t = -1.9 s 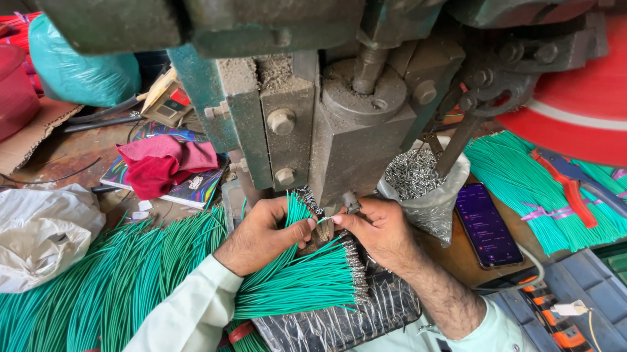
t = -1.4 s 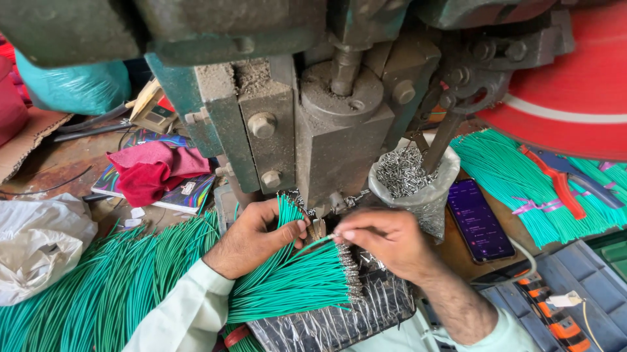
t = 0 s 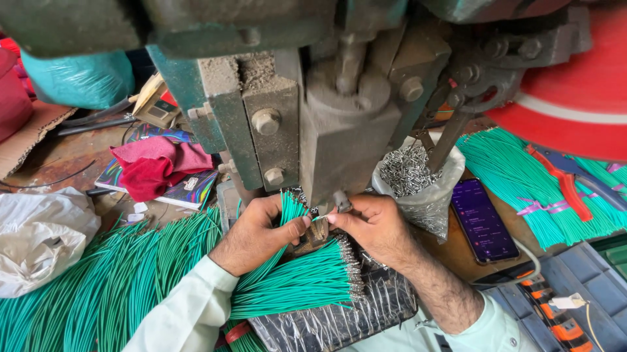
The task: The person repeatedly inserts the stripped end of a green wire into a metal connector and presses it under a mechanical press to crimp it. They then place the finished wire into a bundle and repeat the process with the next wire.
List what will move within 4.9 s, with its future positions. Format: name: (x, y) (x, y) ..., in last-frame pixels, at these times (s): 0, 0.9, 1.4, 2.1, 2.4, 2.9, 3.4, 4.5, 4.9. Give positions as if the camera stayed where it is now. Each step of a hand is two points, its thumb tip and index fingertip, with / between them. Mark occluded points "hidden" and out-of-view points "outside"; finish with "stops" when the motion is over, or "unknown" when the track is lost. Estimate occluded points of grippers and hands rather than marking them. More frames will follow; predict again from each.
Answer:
single green wire: hidden hidden (318, 218) (314, 243) hidden hidden hidden hidden hidden
right hand: (331, 219)/(330, 216) (382, 221)/(376, 214) (333, 218)/(330, 216) (373, 244)/(370, 237) (370, 242)/(371, 238) (333, 218)/(331, 216) (333, 219)/(330, 215) (337, 215)/(330, 209) (332, 218)/(333, 215)

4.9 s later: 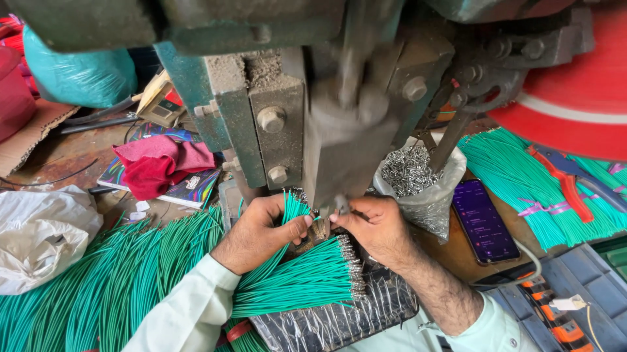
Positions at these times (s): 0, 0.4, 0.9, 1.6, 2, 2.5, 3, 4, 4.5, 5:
right hand: (333, 218)/(334, 215) (374, 250)/(368, 243) (351, 217)/(342, 206) (334, 218)/(332, 214) (377, 250)/(375, 243) (367, 214)/(361, 210) (335, 218)/(332, 215) (360, 220)/(351, 213) (334, 219)/(332, 216) (339, 226)/(334, 219)

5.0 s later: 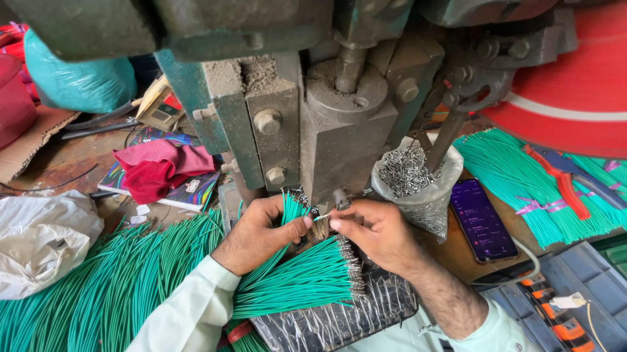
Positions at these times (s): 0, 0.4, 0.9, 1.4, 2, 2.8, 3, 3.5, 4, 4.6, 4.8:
right hand: (338, 226)/(332, 219) (385, 252)/(384, 246) (378, 220)/(370, 216) (334, 216)/(332, 217) (338, 213)/(332, 208) (365, 220)/(356, 213) (344, 218)/(336, 213) (342, 207)/(341, 208) (334, 216)/(331, 216) (336, 224)/(330, 218) (362, 237)/(354, 230)

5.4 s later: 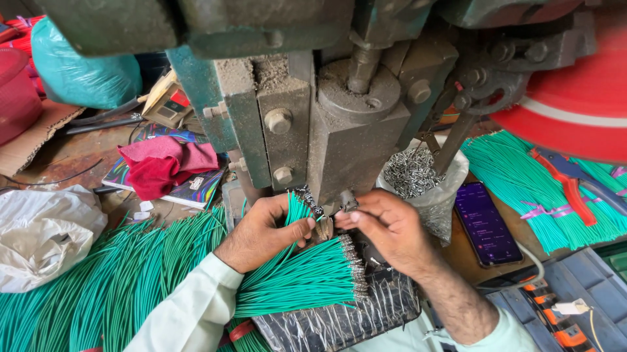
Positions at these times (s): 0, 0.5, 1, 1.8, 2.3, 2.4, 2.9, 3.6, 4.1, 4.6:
single green wire: hidden hidden hidden (322, 218) (322, 218) (320, 219) (316, 241) (316, 241) hidden hidden
right hand: (358, 218)/(351, 208) (339, 219)/(334, 215) (387, 246)/(380, 238) (340, 217)/(334, 213) (338, 220)/(334, 215) (341, 227)/(336, 221) (384, 244)/(381, 243) (337, 217)/(334, 216) (353, 237)/(345, 228) (363, 226)/(356, 223)

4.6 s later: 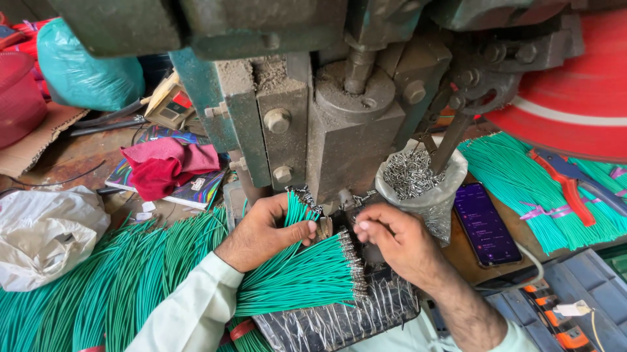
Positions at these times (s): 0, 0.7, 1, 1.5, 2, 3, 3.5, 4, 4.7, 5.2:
right hand: (362, 225)/(355, 222) (338, 219)/(335, 215) (345, 232)/(338, 224) (367, 243)/(363, 239) (339, 216)/(335, 211) (413, 190)/(407, 181) (394, 248)/(388, 243) (379, 218)/(374, 216) (338, 217)/(335, 213) (377, 241)/(375, 236)

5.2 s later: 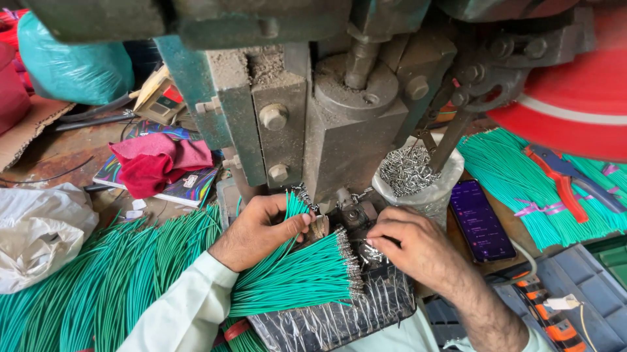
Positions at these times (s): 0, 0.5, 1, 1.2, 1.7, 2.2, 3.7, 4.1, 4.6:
right hand: (373, 240)/(371, 234) (372, 215)/(365, 209) (332, 216)/(329, 213) (332, 215)/(329, 212) (369, 251)/(368, 242) (366, 220)/(360, 214) (368, 231)/(361, 224) (344, 214)/(337, 209) (333, 215)/(330, 212)

